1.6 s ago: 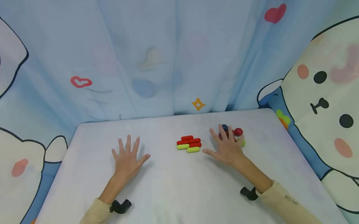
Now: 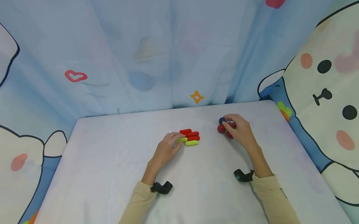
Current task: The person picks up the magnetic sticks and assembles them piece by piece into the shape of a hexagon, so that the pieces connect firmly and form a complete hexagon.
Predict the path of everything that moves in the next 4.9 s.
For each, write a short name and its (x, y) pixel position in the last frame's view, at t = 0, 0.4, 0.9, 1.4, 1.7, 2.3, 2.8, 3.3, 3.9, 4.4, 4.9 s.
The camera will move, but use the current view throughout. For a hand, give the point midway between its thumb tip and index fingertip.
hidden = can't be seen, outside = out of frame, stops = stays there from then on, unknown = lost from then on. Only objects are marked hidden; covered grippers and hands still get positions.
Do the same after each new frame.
yellow-green magnetic stick: (191, 143) (191, 143) (192, 143) (191, 146) (189, 149) (172, 151) (147, 141) (143, 141) (143, 141) (145, 142) (147, 142)
red magnetic ball: (221, 129) (221, 129) (221, 129) (221, 129) (219, 130) (217, 131) (217, 124) (208, 118) (164, 133) (160, 138) (159, 140)
left hand: (193, 139) (193, 141) (199, 144) (199, 146) (198, 149) (181, 150) (158, 139) (153, 139) (155, 139) (157, 139) (158, 139)
right hand: (232, 120) (232, 124) (230, 126) (229, 128) (226, 130) (224, 131) (225, 124) (218, 114) (176, 129) (170, 135) (169, 136)

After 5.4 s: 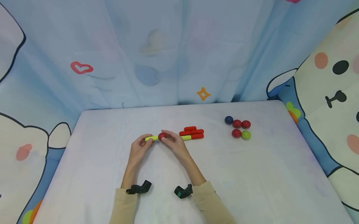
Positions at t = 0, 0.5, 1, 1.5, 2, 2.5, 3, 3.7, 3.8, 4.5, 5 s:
yellow-green magnetic stick: (151, 138) (151, 138) (151, 139) (151, 140) (152, 145) (150, 145) (144, 143) stops
red magnetic ball: (162, 136) (161, 136) (161, 136) (161, 137) (159, 139) (156, 139) (149, 138) stops

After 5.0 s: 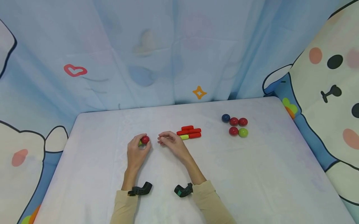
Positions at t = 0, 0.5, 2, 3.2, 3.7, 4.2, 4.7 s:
red magnetic stick: (195, 131) (195, 131) (194, 131) (201, 126) (205, 126) (202, 121) (176, 129)
red magnetic stick: (182, 133) (182, 133) (182, 133) (190, 129) (194, 129) stops
right hand: (171, 136) (174, 133) (206, 128) (212, 123) (213, 123) (213, 119) (188, 124)

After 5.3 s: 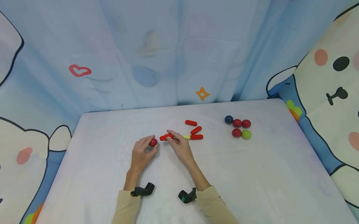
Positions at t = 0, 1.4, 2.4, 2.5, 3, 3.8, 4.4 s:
red magnetic stick: (166, 137) (160, 143) (154, 143) stops
right hand: (177, 133) (175, 136) (179, 133) (180, 134) (193, 127) (232, 108) (237, 116)

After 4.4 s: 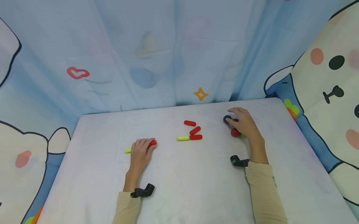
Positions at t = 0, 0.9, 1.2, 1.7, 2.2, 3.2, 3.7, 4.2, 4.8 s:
yellow-green magnetic stick: (129, 151) (129, 150) (129, 151) (130, 150) (132, 154) (133, 151) (129, 158) (129, 154) (128, 154)
dark blue magnetic ball: (227, 119) (227, 118) (220, 110) (193, 120) (171, 142) (164, 143) (158, 139) stops
right hand: (236, 115) (234, 116) (228, 110) (202, 120) (180, 140) (182, 138) (201, 127) (202, 135) (201, 137)

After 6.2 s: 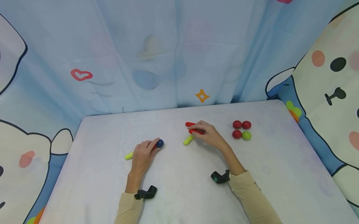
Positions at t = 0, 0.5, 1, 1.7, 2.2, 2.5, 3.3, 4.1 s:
yellow-green magnetic stick: (130, 156) (128, 156) (127, 156) (129, 157) (131, 158) (131, 158) (128, 161) (124, 161)
red magnetic stick: (197, 131) (181, 139) (177, 140) (173, 144) (172, 145) (172, 145) (165, 143) (162, 143)
right hand: (200, 131) (189, 138) (185, 139) (181, 142) (181, 143) (181, 143) (181, 142) (183, 140)

